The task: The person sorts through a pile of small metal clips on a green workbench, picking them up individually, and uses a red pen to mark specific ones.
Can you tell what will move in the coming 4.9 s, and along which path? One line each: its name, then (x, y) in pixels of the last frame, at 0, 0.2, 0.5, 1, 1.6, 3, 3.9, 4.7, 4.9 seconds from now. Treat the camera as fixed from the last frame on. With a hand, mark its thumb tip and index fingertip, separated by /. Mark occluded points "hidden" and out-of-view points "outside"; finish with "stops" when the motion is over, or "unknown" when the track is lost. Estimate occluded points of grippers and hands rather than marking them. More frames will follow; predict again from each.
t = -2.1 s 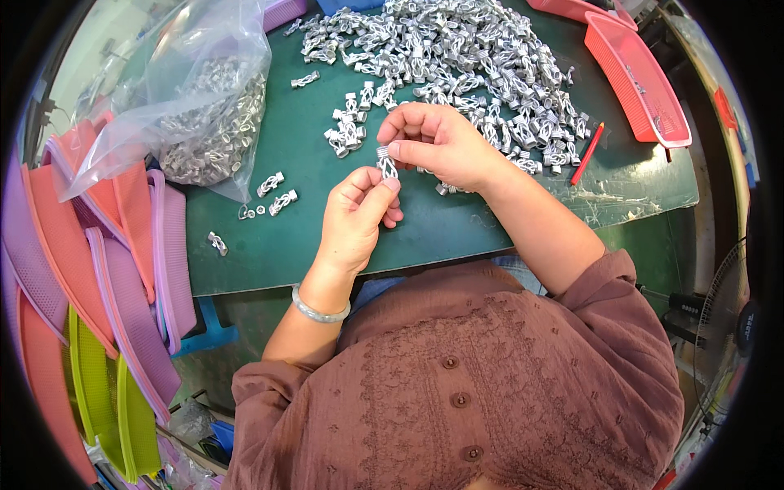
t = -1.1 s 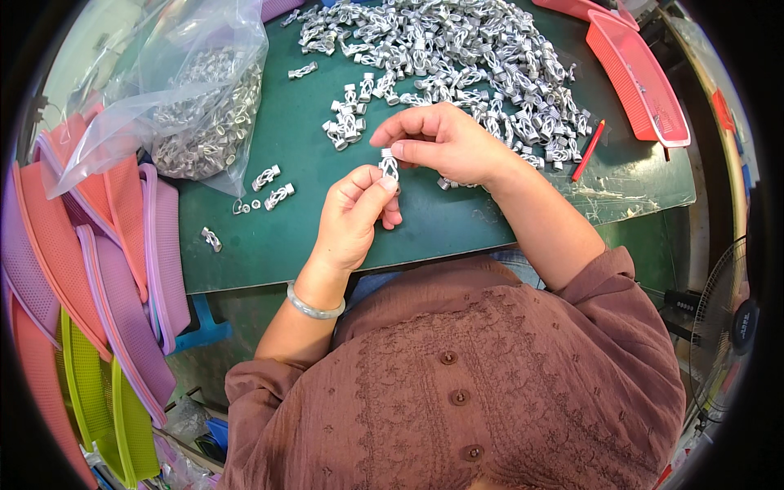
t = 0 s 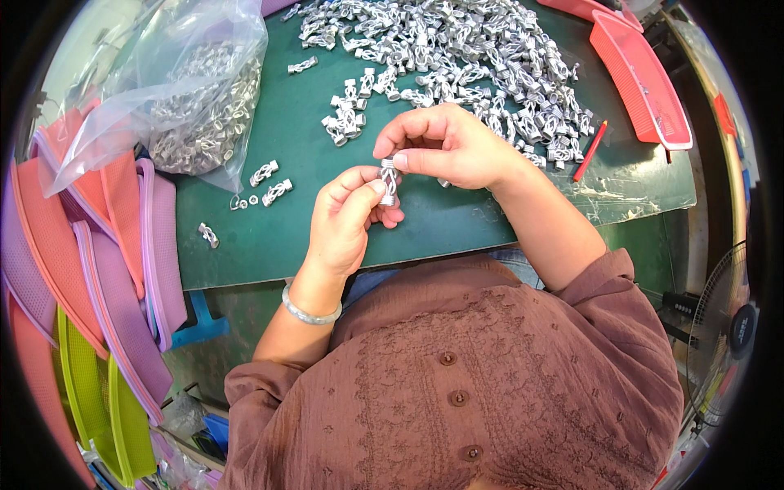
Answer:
small silver metal clip: (390, 183) (392, 195) (390, 202) (387, 205) (390, 200) (388, 191) (400, 201) stops
left hand: (378, 180)/(394, 180) (380, 189)/(394, 193) (378, 190)/(388, 200) (382, 192)/(389, 203) (382, 190)/(392, 198) (371, 193)/(402, 192) (397, 206)/(413, 198) (389, 204)/(406, 194) (387, 203)/(405, 188)
right hand: (399, 164)/(383, 158) (400, 176)/(384, 170) (399, 183)/(385, 180) (398, 187)/(385, 184) (398, 182)/(383, 179) (399, 173)/(383, 169) (616, 136)/(608, 125) (612, 137)/(601, 120) (612, 140)/(602, 126)

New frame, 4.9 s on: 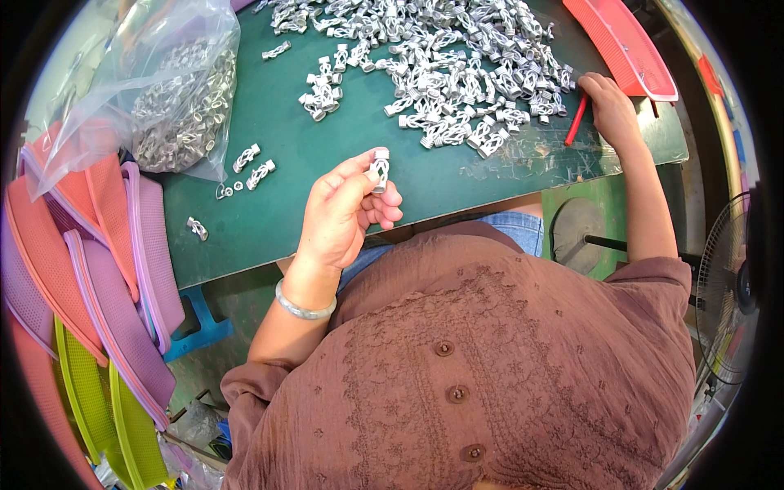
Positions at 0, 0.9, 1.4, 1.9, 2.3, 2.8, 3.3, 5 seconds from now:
small silver metal clip: (380, 170) (393, 177) (399, 184) (400, 184) (399, 184) (399, 182) hidden hidden
red marking pencil: (577, 118) (541, 138) (483, 158) (478, 167) stops
left hand: (371, 170)/(388, 155) (392, 178)/(396, 159) (397, 185)/(401, 166) stops
right hand: (596, 95)/(584, 83) (488, 157)/(490, 147) (428, 172)/(426, 166) (423, 178)/(421, 170) stops

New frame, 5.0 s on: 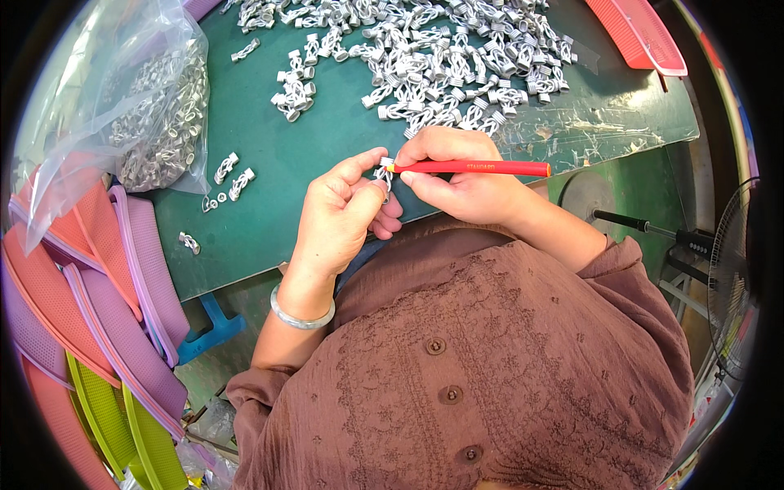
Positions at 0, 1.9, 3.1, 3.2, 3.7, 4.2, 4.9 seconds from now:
small silver metal clip: hidden (384, 178) (371, 165) (371, 166) (370, 167) (374, 174) (399, 187)
red marking pencil: (469, 167) (469, 175) (477, 152) (477, 153) (473, 155) (470, 159) (474, 162)
right hand: (412, 175)/(409, 165) (412, 176)/(409, 169) (419, 151)/(405, 134) (421, 150)/(404, 132) (416, 153)/(402, 133) (414, 153)/(399, 131) (414, 168)/(400, 142)

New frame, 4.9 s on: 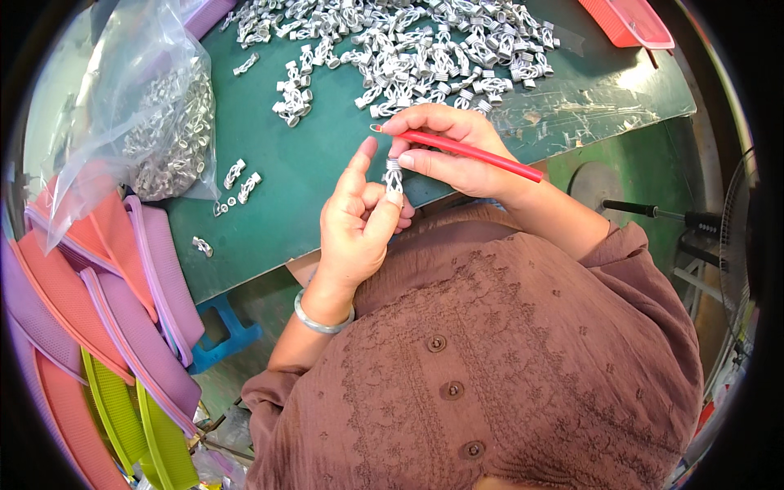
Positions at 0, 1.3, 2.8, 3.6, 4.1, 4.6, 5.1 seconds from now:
small silver metal clip: (393, 179) (391, 159) hidden hidden hidden hidden hidden
red marking pencil: (461, 148) (458, 125) (578, 63) stops
small silver metal clip: hidden hidden hidden hidden hidden (397, 51) (348, 144)
left hand: (393, 190)/(368, 147) (372, 178)/(401, 176) unknown
right hand: (406, 160)/(390, 136) (400, 131)/(391, 114) (588, 41)/(576, 22) (473, 20)/(478, 13) (479, 20)/(473, 12) (411, 61)/(405, 49) (357, 149)/(353, 140)

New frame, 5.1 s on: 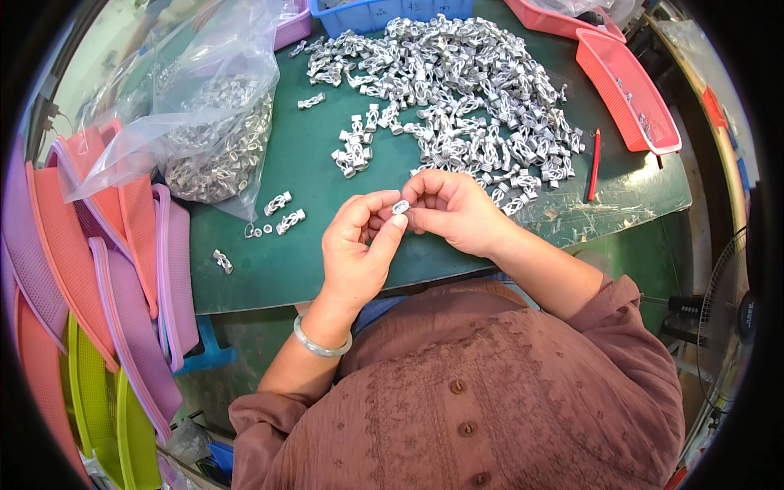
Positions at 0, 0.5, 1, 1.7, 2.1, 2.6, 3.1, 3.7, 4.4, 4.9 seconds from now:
small silver metal clip: (401, 208) (387, 214) (391, 224) (382, 225) (378, 219) (375, 220) (376, 220) (418, 196) (416, 195) (407, 198)
left hand: (400, 220)/(396, 196) (368, 197)/(380, 199) (373, 209)/(379, 215) (365, 209)/(371, 214) (361, 205)/(368, 209) (357, 206)/(365, 209) (356, 208)/(367, 212) (412, 212)/(418, 211) (417, 216)/(424, 217) (410, 214)/(413, 209)
right hand: (407, 215)/(405, 206) (405, 212)/(396, 201) (453, 439)/(437, 448) (348, 485)/(333, 486) (489, 257)/(480, 252) (484, 240)/(482, 229) (454, 243)/(451, 234) (431, 197)/(422, 179) (429, 187)/(410, 179) (419, 198)/(405, 185)

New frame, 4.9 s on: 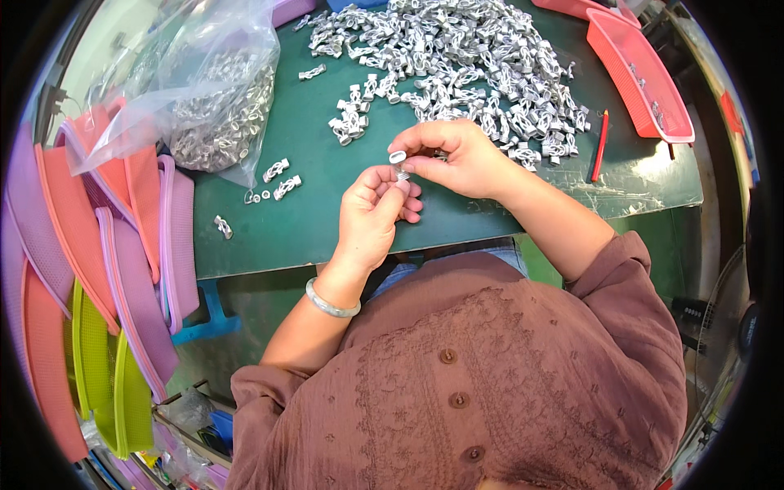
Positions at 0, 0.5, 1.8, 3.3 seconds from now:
small silver metal clip: (399, 167) (399, 169) (369, 187) (355, 170)
left hand: (403, 182)/(406, 178) (399, 177)/(407, 169) (376, 183)/(371, 160) (384, 165)/(377, 149)
right hand: (411, 167)/(397, 153) (414, 168)/(401, 158) (435, 143)/(424, 136) (400, 151)/(401, 145)

